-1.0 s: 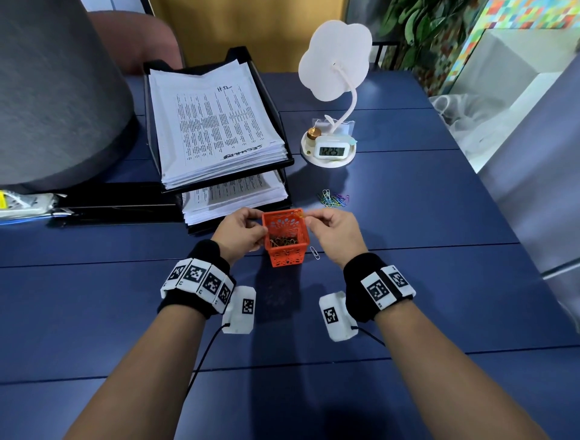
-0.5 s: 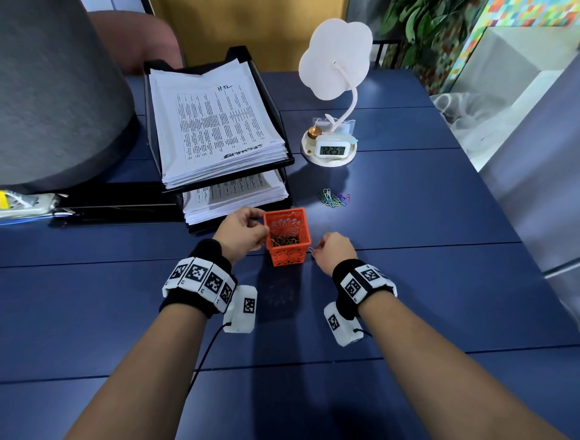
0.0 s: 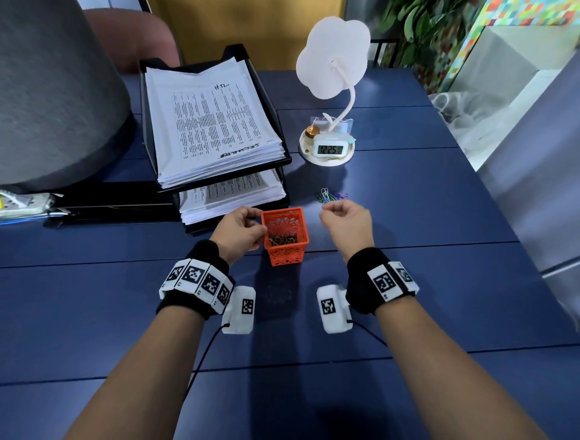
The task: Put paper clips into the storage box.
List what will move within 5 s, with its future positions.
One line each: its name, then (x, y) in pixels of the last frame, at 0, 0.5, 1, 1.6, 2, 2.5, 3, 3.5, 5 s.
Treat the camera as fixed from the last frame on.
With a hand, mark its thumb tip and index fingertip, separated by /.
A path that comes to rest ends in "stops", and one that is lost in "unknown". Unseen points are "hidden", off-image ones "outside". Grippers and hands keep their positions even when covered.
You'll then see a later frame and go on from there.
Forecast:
orange mesh storage box: (285, 236) (292, 227) (293, 224) (298, 226) (300, 227) (290, 228) (292, 228) (292, 231) (292, 236)
small cluster of paper clips: hidden hidden hidden hidden hidden (323, 212) (329, 221) (335, 231) hidden
left hand: (265, 226)/(266, 217) (271, 217)/(274, 208) (273, 213)/(276, 204) (276, 216)/(281, 207) (281, 216)/(284, 208) (269, 217)/(271, 208) (271, 218)/(275, 208) (272, 220)/(275, 211) (272, 226)/(273, 216)
right hand: (323, 214)/(322, 211) (341, 201)/(337, 198) (337, 199)/(333, 196) (339, 196)/(336, 188) (321, 192)/(311, 187) (334, 203)/(332, 199) (328, 224)/(324, 226) (330, 246)/(344, 224) (334, 224)/(334, 215)

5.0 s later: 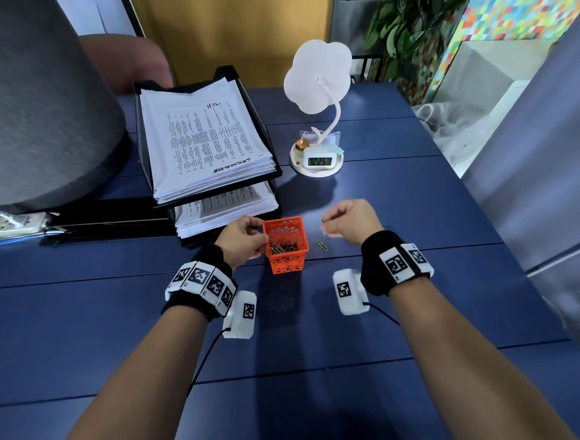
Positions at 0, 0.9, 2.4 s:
left hand: (266, 237)/(266, 227) (260, 313)/(242, 253) (260, 313)/(241, 253)
right hand: (325, 232)/(325, 224) (322, 240)/(327, 239) (299, 269)/(299, 255)

